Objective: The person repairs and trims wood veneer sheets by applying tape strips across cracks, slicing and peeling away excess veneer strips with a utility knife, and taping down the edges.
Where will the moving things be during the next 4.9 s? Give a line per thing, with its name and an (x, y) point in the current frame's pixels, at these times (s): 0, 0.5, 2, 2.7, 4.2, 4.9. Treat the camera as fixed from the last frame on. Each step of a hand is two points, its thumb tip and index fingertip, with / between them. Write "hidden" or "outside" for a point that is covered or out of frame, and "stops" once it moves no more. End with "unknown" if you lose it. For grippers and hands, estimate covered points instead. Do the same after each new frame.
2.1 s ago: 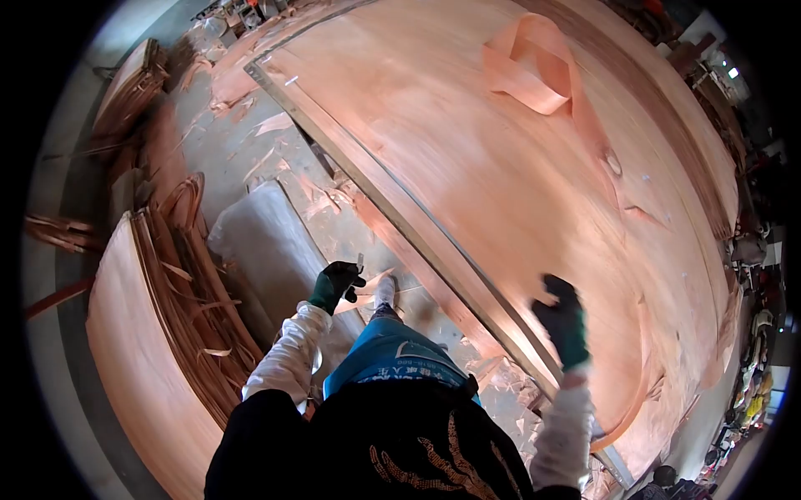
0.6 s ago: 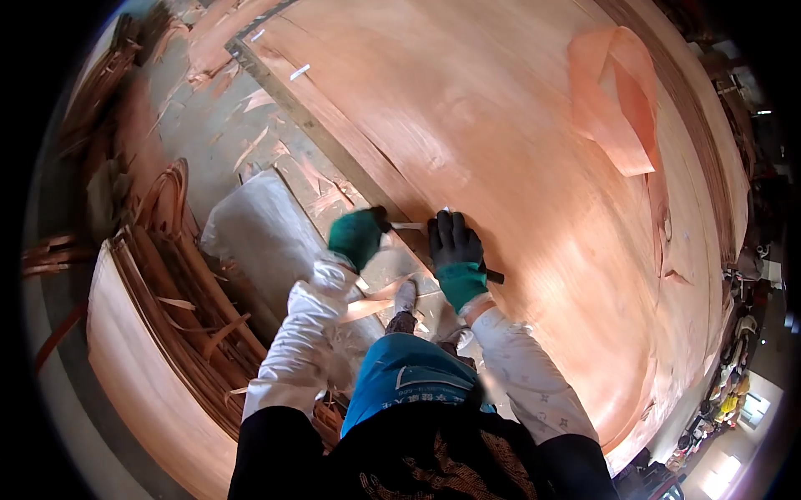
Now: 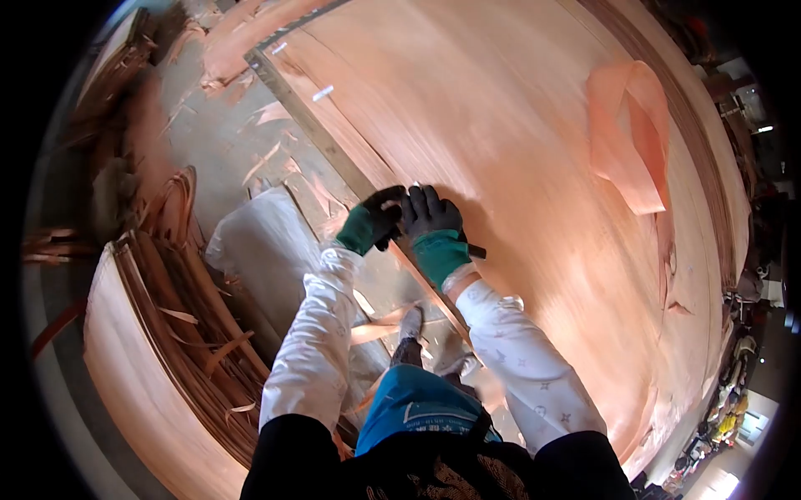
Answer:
black-handled utility knife: (471, 250) (448, 246) (564, 433) (644, 451) (611, 483) hidden
white tape strip: (361, 245) (322, 256) hidden hidden outside outside
long narrow veneer strip: (491, 333) (491, 333) (491, 333) (517, 444) (572, 415) (575, 449)
left hand: (399, 209)/(400, 191) (314, 237)/(313, 242) (552, 425)/(559, 407) (456, 458)/(451, 457) outside outside
right hand: (415, 225)/(413, 200) (424, 257)/(426, 237) (549, 414)/(557, 402) (638, 454)/(641, 448) (611, 485)/(612, 481) (614, 499)/(620, 495)

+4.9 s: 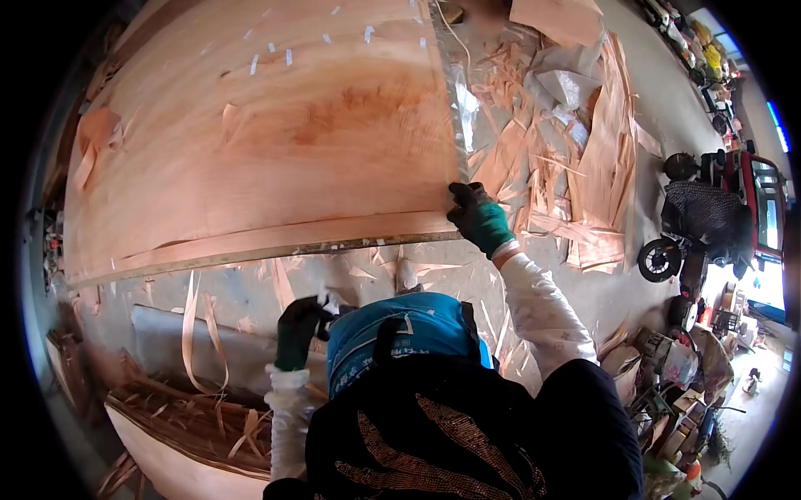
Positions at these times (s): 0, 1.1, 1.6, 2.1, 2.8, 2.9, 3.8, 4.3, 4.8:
black-handled utility knife: hidden hidden (386, 241) hidden hidden hidden (161, 245) (166, 240) (303, 211)
white tape strip: (330, 301) (327, 223) (328, 246) (232, 236) (182, 242) (184, 243) (154, 249) (170, 250) (189, 250)
long narrow veneer strip: (300, 234) (272, 236) (236, 248) stops
left hand: (317, 310)/(321, 302) (323, 240)/(323, 234) (304, 255)/(301, 243) (213, 250)/(215, 244) (162, 259)/(165, 254) (164, 259)/(166, 253) (144, 264)/(145, 258) (131, 290)/(134, 295) (262, 295)/(265, 296)
right hand: (455, 211)/(455, 187) (444, 240)/(431, 214) (333, 242)/(319, 226) (241, 251)/(225, 239) (203, 254)/(188, 239) (182, 257)/(168, 245) (148, 263)/(141, 258) (147, 262)/(145, 255) (294, 224)/(283, 220)

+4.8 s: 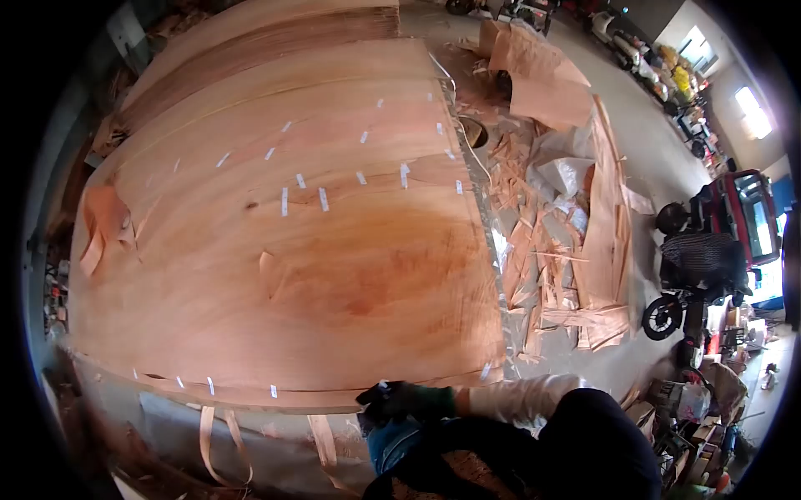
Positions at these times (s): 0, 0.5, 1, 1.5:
black-handled utility knife: (382, 397) (523, 344) (574, 329) (589, 182)
left hand: (318, 436)/(320, 435) (324, 438)/(308, 421) (520, 396)/(514, 387) (541, 203)/(535, 203)
right hand: (379, 413)/(361, 403) (527, 359)/(509, 338) (581, 335)/(571, 330) (595, 187)/(588, 183)

